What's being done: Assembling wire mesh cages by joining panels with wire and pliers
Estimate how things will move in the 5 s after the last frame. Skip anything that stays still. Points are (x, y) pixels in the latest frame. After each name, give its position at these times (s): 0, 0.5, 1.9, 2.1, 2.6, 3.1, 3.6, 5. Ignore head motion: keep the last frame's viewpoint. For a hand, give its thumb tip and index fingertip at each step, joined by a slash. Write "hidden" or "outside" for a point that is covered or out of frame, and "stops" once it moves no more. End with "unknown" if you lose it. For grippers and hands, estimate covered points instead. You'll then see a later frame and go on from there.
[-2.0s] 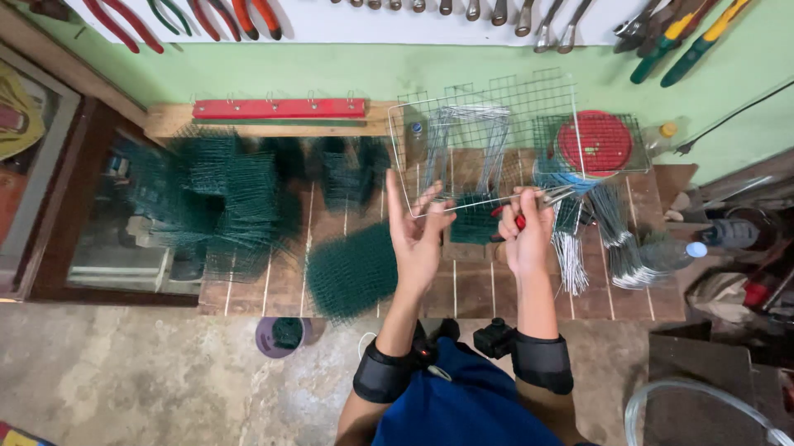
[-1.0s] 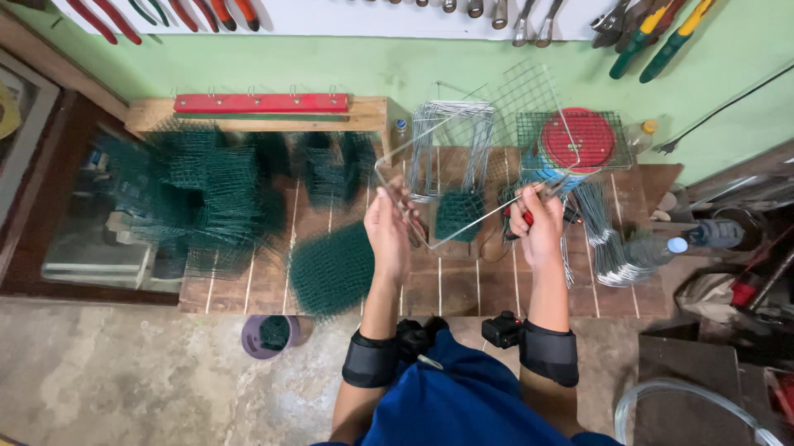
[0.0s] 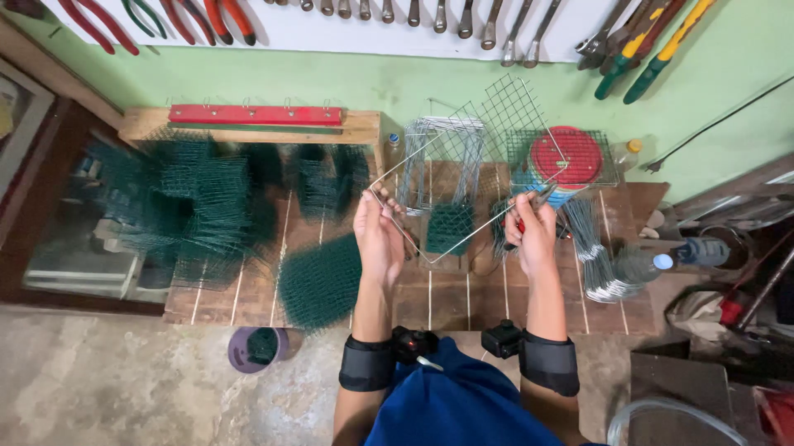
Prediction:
wire mesh panel with rectangular wire frame: (471, 177) (475, 173) (475, 192) (469, 194) (454, 216) (451, 220) (452, 209) (388, 112)
red-handled pliers: (531, 213) (532, 211) (565, 213) (565, 213) (541, 230) (547, 224) (554, 212) (434, 225)
left hand: (366, 194)/(379, 188) (376, 198)/(385, 193) (385, 208)/(381, 188) (378, 206)/(376, 191) (358, 203)/(364, 194) (357, 203)/(359, 190) (357, 203)/(316, 178) (371, 219)/(374, 197)
right hand: (522, 196)/(515, 204) (526, 193)/(517, 203) (582, 192)/(565, 188) (570, 190)/(556, 195) (533, 213)/(521, 223) (548, 205)/(532, 211) (545, 198)/(536, 199) (406, 223)/(416, 217)

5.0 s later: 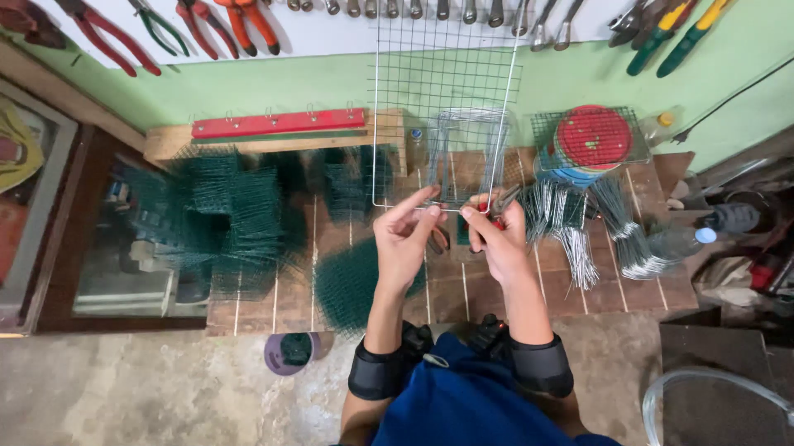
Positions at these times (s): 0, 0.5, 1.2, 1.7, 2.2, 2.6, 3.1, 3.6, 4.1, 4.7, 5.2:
wire mesh panel with rectangular wire frame: (444, 99) (433, 109) (425, 118) (417, 124) (412, 121) (374, 116) (391, 122) (385, 121) (388, 125) (394, 135) (414, 121)
red-handled pliers: (496, 211) (484, 212) (481, 215) (480, 218) (477, 220) (446, 241) (443, 239) (438, 239) (435, 239) (437, 246) (454, 218)
left hand: (436, 210)/(435, 188) (441, 224)/(433, 192) (440, 234)/(428, 196) (438, 232)/(421, 200) (431, 226)/(422, 198) (419, 219)/(406, 192) (426, 221)/(412, 194) (425, 222)/(413, 197) (421, 222)/(410, 200) (420, 221)/(419, 208) (424, 223)/(416, 194)
right hand: (467, 211)/(476, 204) (462, 213)/(469, 206) (462, 217)/(472, 210) (459, 218)/(466, 213) (455, 218)/(462, 214) (453, 237)/(441, 230) (443, 228)/(431, 215) (442, 229)/(426, 224) (437, 229)/(429, 239) (441, 228)/(434, 250) (444, 226)/(454, 203)

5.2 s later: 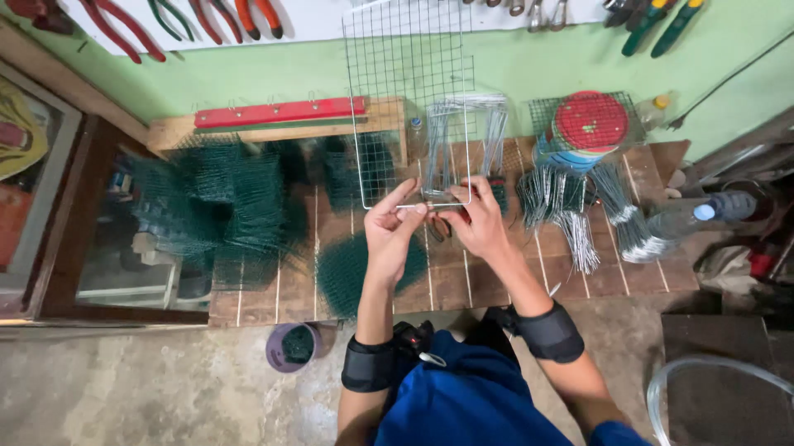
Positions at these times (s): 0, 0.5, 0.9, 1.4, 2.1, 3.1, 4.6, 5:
wire mesh panel with rectangular wire frame: (412, 105) (415, 115) (428, 119) (424, 114) (393, 97) (448, 140) (481, 71) (515, 71)
red-handled pliers: (453, 204) (455, 207) (454, 212) (451, 209) (441, 220) (473, 195) (528, 198) (548, 189)
left hand: (422, 208)/(414, 180) (418, 213)/(414, 185) (425, 215)/(421, 187) (425, 213)/(420, 184) (430, 211)/(420, 188) (434, 213)/(425, 181) (454, 205)/(440, 172) (478, 199)/(466, 171)
right hand: (443, 212)/(453, 189) (445, 217)/(453, 198) (441, 217)/(451, 198) (438, 214)/(449, 198) (441, 212)/(435, 216) (456, 221)/(471, 194) (526, 179)/(521, 190) (543, 174)/(535, 186)

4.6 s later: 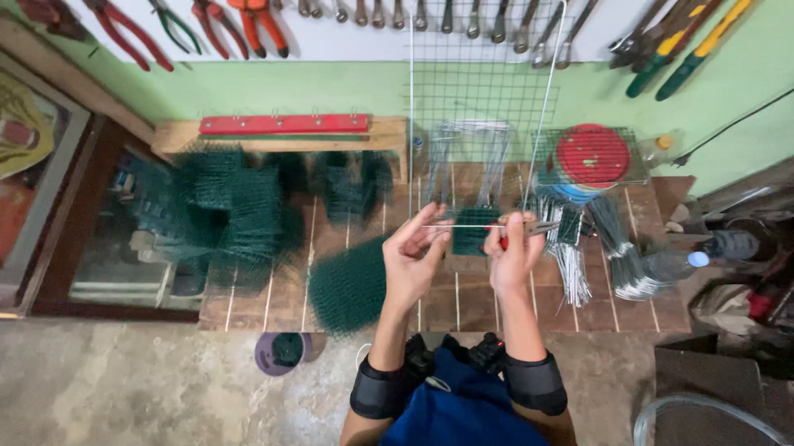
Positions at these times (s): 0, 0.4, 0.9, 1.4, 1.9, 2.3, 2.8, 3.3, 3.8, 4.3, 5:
wire mesh panel with rectangular wire frame: (479, 109) (512, 110) (525, 113) (526, 114) (514, 121) (511, 123) (511, 126) (509, 130) (531, 145) (556, 166) (564, 167)
red-handled pliers: (519, 234) (539, 226) (569, 223) (574, 228) (581, 224) (532, 251) (517, 252) (518, 256) (518, 259) (542, 251) (542, 249)
left hand: (445, 237)/(433, 203) (469, 231)/(459, 202) (496, 232)/(482, 202) (501, 223)/(488, 208) (504, 225)/(500, 202) (516, 234)/(506, 205) (518, 236)/(513, 212) (518, 240)/(510, 212) (514, 240)/(521, 221) (527, 256)/(526, 223) (530, 256)/(531, 225)
right hand: (517, 216)/(512, 225) (534, 211)/(526, 221) (564, 207)/(556, 216) (566, 210)/(556, 217) (566, 214)/(556, 207) (535, 248)/(519, 248) (527, 250)/(512, 244) (526, 249)/(508, 257) (526, 249)/(515, 267) (529, 257)/(536, 236) (528, 256)/(535, 237)

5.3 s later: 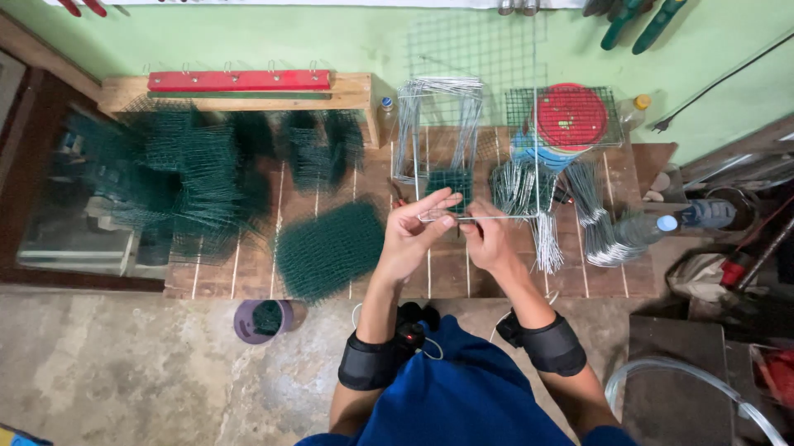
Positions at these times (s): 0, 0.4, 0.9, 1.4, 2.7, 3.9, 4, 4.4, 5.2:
wire mesh panel with rectangular wire frame: (479, 114) (428, 97) (432, 107) (395, 101) (422, 111) (447, 141) (450, 139) (446, 137) (368, 83)
red-handled pliers: (471, 224) (452, 224) (433, 232) (452, 238) (448, 223) (453, 193) (456, 193) (453, 193) (444, 208)
left hand: (450, 221)/(450, 189) (436, 215)/(428, 184) (413, 208)/(418, 188) (409, 206)/(403, 178) (412, 208)/(412, 187) (418, 214)/(426, 203) (420, 214)/(429, 202) (417, 213)/(426, 201) (375, 189)/(379, 172)
right hand: (459, 221)/(468, 217) (446, 218)/(439, 207) (438, 216)/(434, 246) (430, 236)/(437, 220) (436, 227)/(442, 201) (436, 222)/(444, 189) (438, 220)/(449, 190) (431, 220)/(447, 190) (427, 207)/(430, 196)

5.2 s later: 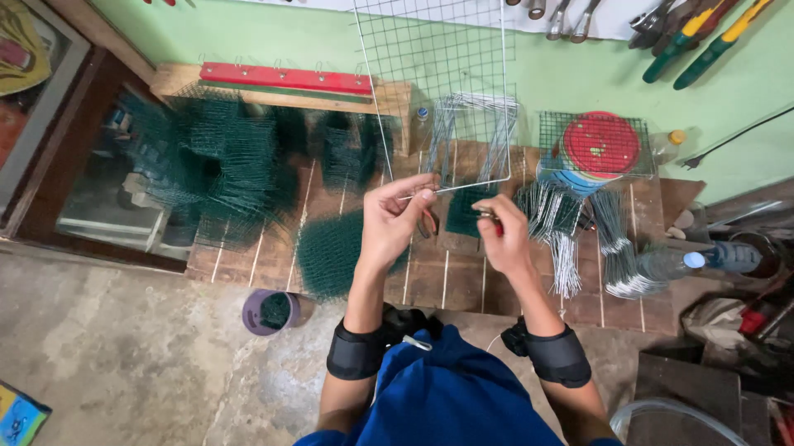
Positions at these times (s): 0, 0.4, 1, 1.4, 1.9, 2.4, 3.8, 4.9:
wire mesh panel with rectangular wire frame: (438, 89) (430, 93) (401, 101) (382, 127) (423, 184) (444, 201) (418, 101) (393, 97)
red-handled pliers: (491, 221) (523, 190) (484, 200) (478, 207) (524, 206) (554, 200) (451, 193) (433, 214)
left hand: (429, 194)/(435, 178) (427, 201)/(428, 180) (361, 182)/(330, 146) (334, 181)/(312, 148) (321, 187)/(338, 176) (361, 210)/(374, 203) (376, 192)/(377, 183) (377, 194)/(372, 187)
right hand: (476, 217)/(478, 207) (506, 180)/(501, 180) (464, 190)/(455, 197) (461, 198)/(458, 207) (521, 191)/(512, 201) (542, 173)/(544, 182) (429, 178)/(426, 178) (400, 200)/(417, 193)

